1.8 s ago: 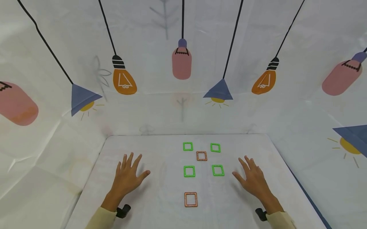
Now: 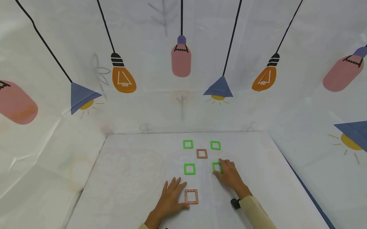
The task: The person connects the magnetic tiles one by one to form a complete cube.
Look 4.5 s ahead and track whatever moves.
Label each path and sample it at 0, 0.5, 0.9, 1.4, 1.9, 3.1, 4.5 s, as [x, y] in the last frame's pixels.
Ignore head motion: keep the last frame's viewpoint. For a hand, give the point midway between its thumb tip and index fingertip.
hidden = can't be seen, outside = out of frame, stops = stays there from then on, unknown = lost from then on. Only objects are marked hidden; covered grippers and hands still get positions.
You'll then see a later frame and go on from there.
green square magnetic tile: [218, 168] [219, 168] [220, 170] [215, 173] [203, 179] [192, 186] [191, 187]
right hand: [218, 168] [218, 172] [220, 173] [217, 178] [203, 185] [194, 193] [193, 193]

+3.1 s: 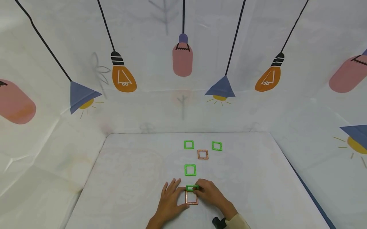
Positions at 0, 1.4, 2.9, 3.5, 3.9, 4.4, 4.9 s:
green square magnetic tile: [193, 188] [191, 189] [180, 188] stops
green square magnetic tile: [190, 170] [190, 170] [191, 170] [193, 172] [196, 176] [191, 183] [190, 185]
left hand: [188, 201] [190, 194] [181, 194] stops
right hand: [194, 195] [193, 195] [193, 172] [194, 176] [198, 182] [193, 190] [193, 192]

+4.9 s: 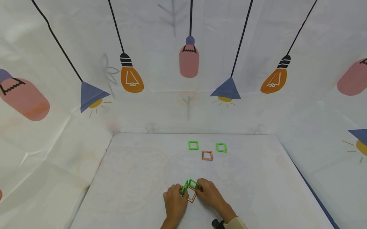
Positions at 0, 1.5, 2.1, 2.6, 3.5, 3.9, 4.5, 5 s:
green square magnetic tile: [184, 188] [186, 188] [186, 190] [186, 190] [191, 193] stops
left hand: [185, 194] [186, 193] [182, 188] [188, 186] [190, 190] stops
right hand: [197, 192] [194, 192] [195, 192] [194, 191] [219, 165] [227, 150] [225, 149] [224, 149]

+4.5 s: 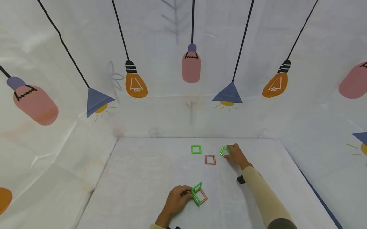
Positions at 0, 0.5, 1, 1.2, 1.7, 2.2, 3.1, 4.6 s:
green square magnetic tile: [225, 151] [225, 152] [226, 156] [222, 162] [207, 180] [201, 185] stops
right hand: [227, 153] [227, 153] [229, 159] [225, 166] [211, 184] [204, 193] stops

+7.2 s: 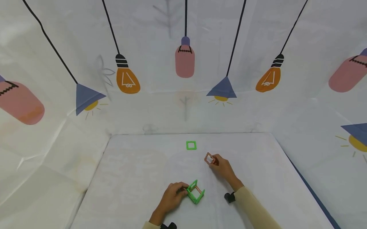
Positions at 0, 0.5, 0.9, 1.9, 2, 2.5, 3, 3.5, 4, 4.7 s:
orange square magnetic tile: [210, 160] [207, 169] [205, 179] [200, 186] [200, 186] [201, 186] [198, 186] [196, 187] stops
right hand: [212, 164] [208, 176] [208, 187] [205, 193] [205, 193] [205, 193] [203, 191] [201, 191] [200, 191] [201, 171]

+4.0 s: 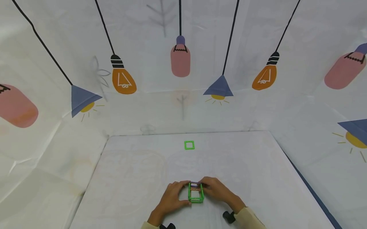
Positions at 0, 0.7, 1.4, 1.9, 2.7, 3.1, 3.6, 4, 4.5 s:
green square magnetic tile: [189, 145] [189, 145] [189, 145] [189, 146] [187, 146] [188, 146] [192, 150] [196, 159] [196, 169]
right hand: [200, 190] [200, 171] [193, 150] [191, 148] [187, 151] [187, 151] [191, 155] [193, 164] [194, 174]

